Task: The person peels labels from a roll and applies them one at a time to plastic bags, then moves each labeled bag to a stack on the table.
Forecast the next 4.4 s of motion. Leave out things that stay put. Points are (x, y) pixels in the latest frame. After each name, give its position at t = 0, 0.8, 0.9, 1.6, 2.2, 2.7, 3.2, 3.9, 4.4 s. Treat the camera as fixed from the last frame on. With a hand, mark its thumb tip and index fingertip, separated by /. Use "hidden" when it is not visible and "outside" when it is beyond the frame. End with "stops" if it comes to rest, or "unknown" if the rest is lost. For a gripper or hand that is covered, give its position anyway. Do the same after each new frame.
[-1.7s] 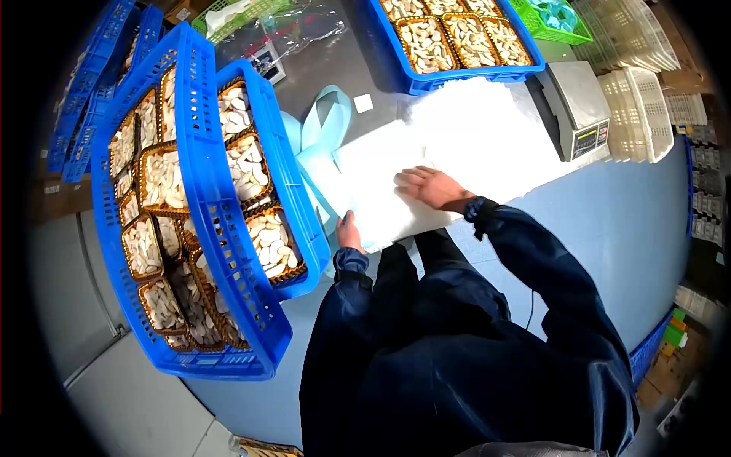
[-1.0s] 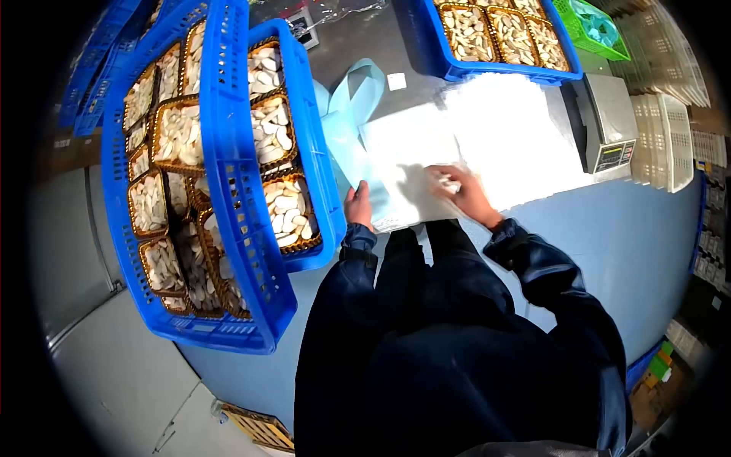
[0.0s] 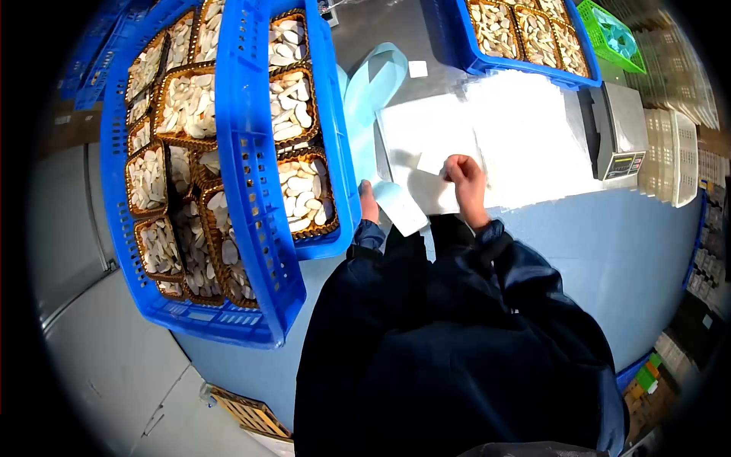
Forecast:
clear plastic bag: (428, 154) (428, 154) (428, 154) (430, 156) (456, 147) (467, 148) (528, 143) (528, 143) hidden
white printed label: (433, 165) (431, 154) (429, 154) (435, 158) (466, 139) (475, 144) hidden hidden hidden
white printed label: hidden hidden hidden hidden hidden hidden (392, 216) (406, 228) (429, 155)
left hand: (373, 174)/(373, 174) (388, 170)/(386, 168) (388, 169)/(386, 168) (386, 169)/(387, 167) (380, 166)/(383, 171) (378, 170)/(381, 172) (371, 170)/(365, 175) (377, 173)/(375, 182) (389, 167)/(391, 167)
right hand: (443, 164)/(442, 163) (435, 154)/(440, 144) (436, 154)/(444, 141) (461, 142)/(471, 145) (502, 137)/(497, 144) (516, 135)/(512, 131) (406, 208)/(399, 196) (418, 210)/(411, 204) (439, 149)/(443, 146)

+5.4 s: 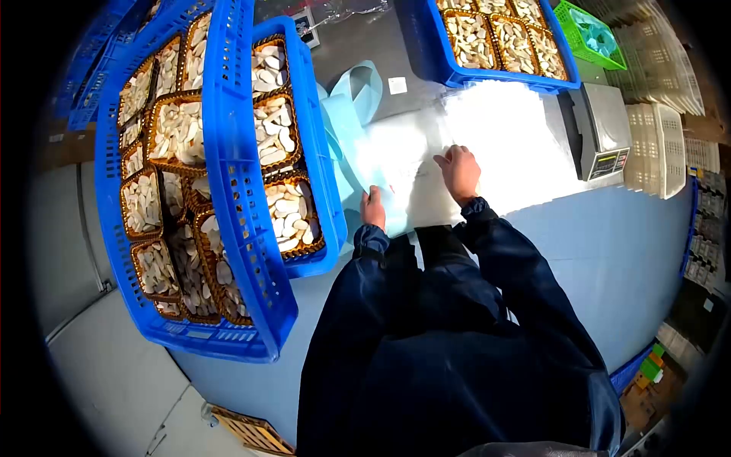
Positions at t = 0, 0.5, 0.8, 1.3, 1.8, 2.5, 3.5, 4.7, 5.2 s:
clear plastic bag: (408, 170) (432, 160) (413, 171) (490, 148) (506, 152) (506, 152) hidden hidden hidden
white printed label: (419, 174) (446, 138) (422, 156) hidden hidden hidden hidden hidden hidden
white printed label: hidden hidden hidden hidden hidden (385, 232) (380, 223) (412, 172) (410, 172)
left hand: (371, 183)/(379, 182) (372, 182)/(374, 184) (362, 189)/(373, 190) (375, 185)/(382, 184) (357, 181)/(372, 181) (376, 197)/(370, 199) (357, 183)/(349, 181) (372, 185)/(377, 185) (376, 181)/(386, 180)
right hand: (438, 155)/(449, 154) (481, 142)/(480, 143) (456, 153)/(457, 154) (518, 139)/(515, 140) (399, 212)/(391, 196) (394, 221)/(390, 210) (415, 199)/(414, 184) (422, 159)/(422, 157) (421, 166)/(421, 164)

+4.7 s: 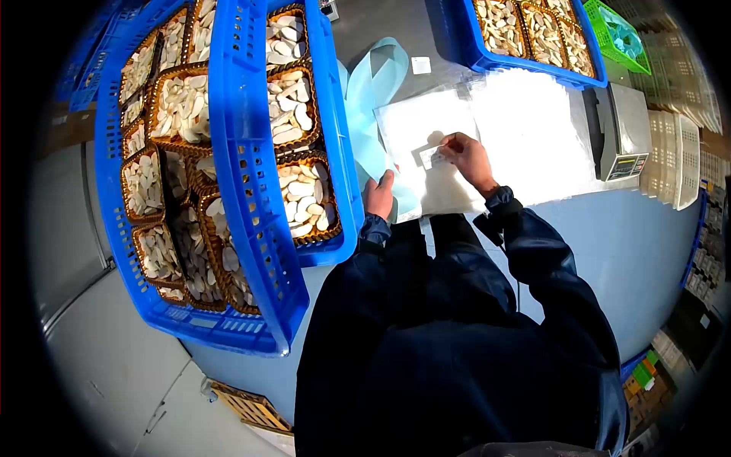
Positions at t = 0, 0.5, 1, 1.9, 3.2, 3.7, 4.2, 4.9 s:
clear plastic bag: (428, 152) (428, 152) (428, 152) (429, 152) (531, 143) hidden hidden hidden
white printed label: hidden hidden hidden hidden (407, 205) (422, 157) (425, 154) (436, 154)
left hand: (389, 168)/(395, 168) (395, 164)/(405, 163) (396, 165)/(399, 163) (395, 163)/(402, 163) (394, 171)/(396, 182) (375, 165)/(371, 161) stops
right hand: (444, 144)/(444, 142) (442, 151)/(442, 149) (437, 147)/(439, 144) (459, 141)/(472, 139) (420, 191)/(418, 185) (432, 150)/(435, 147) (430, 153)/(439, 135) (462, 136)/(467, 141)

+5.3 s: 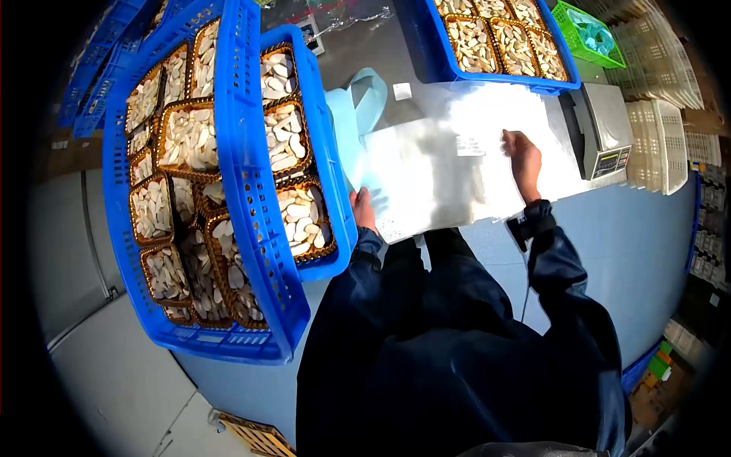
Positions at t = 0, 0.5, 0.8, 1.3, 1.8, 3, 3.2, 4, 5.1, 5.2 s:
clear plastic bag: (459, 154) (507, 150) (507, 150) hidden hidden hidden hidden hidden hidden hidden
clear plastic bag: hidden (413, 172) (413, 172) (413, 172) (413, 172) (414, 178) (418, 172) (415, 170) (507, 149) hidden
white printed label: hidden (390, 224) (410, 205) (407, 179) hidden (418, 181) (426, 168) (432, 161) hidden hidden
left hand: (363, 185)/(356, 185) (364, 184)/(360, 186) (361, 189)/(361, 193) (369, 189)/(371, 192) (369, 189)/(371, 190) (372, 192)/(367, 194) (371, 190)/(364, 194) (368, 190)/(351, 191) (373, 193)/(375, 191) (382, 190)/(384, 187)
right hand: (502, 134)/(504, 137) (397, 212)/(392, 201) (416, 190)/(415, 186) (413, 170)/(415, 166) (408, 175)/(409, 159) (450, 165)/(453, 167) (460, 161)/(459, 163) (459, 153)/(456, 153) (437, 166)/(434, 166) (434, 168)/(432, 165)

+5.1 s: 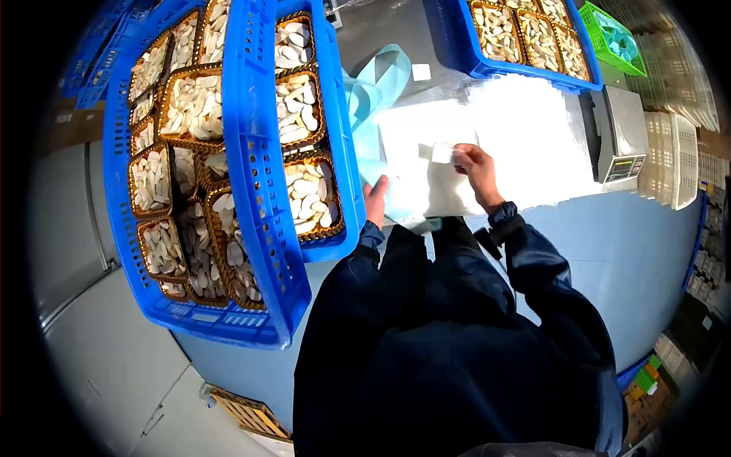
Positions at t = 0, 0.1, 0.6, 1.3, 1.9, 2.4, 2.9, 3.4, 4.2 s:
clear plastic bag: (428, 158) (428, 158) (428, 158) (428, 158) (428, 158) (430, 159) (431, 161) (524, 153) (525, 146)
white printed label: (442, 153) (436, 161) (439, 171) (430, 162) (434, 163) (439, 163) (440, 162) (530, 154) hidden
left hand: (384, 174)/(386, 172) (394, 171)/(396, 168) (389, 166)/(386, 160) (399, 170)/(398, 172) (399, 170)/(399, 171) (395, 169)/(394, 167) (396, 174)/(390, 174) (378, 165)/(364, 168) (377, 171)/(376, 174)
right hand: (453, 152)/(449, 151) (449, 153)/(447, 150) (451, 168)/(449, 162) (437, 155)/(435, 150) (430, 161)/(435, 144) (464, 144)/(472, 146) (467, 146)/(470, 150) (535, 135)/(548, 125) (424, 185)/(422, 179)

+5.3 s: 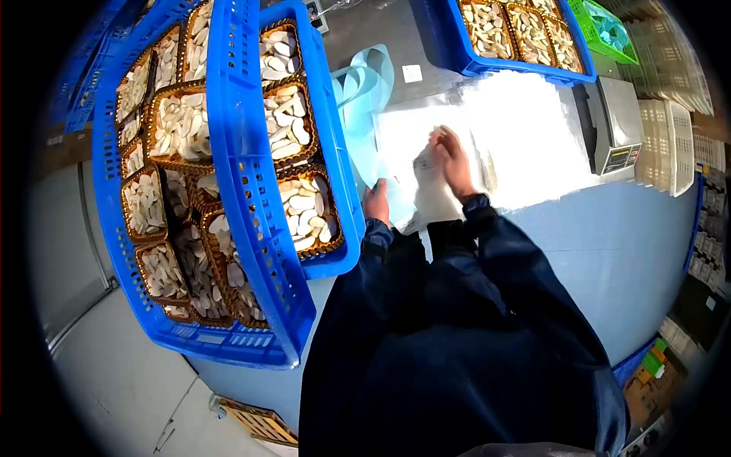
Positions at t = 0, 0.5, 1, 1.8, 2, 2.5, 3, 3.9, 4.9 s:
clear plastic bag: (425, 165) (426, 165) (423, 165) (526, 143) hidden hidden hidden hidden hidden
clear plastic bag: hidden hidden hidden (429, 161) (429, 161) (429, 161) (429, 161) (433, 163) (532, 149)
white printed label: hidden hidden hidden (399, 222) (399, 214) (429, 166) (431, 160) (438, 162) hidden
left hand: (379, 177)/(382, 175) (379, 177)/(386, 175) (369, 180)/(358, 182) (375, 170)/(368, 175) (384, 180)/(384, 182) (376, 177)/(374, 176) (395, 174)/(391, 173) (388, 174)/(389, 172) (380, 166)/(374, 169)
right hand: (429, 153)/(433, 135) (461, 141)/(465, 145) (463, 148)/(463, 149) (412, 214)/(403, 200) (410, 206)/(405, 194) (439, 160)/(439, 157) (434, 157)/(437, 147) (463, 145)/(469, 147) (416, 209)/(409, 196)

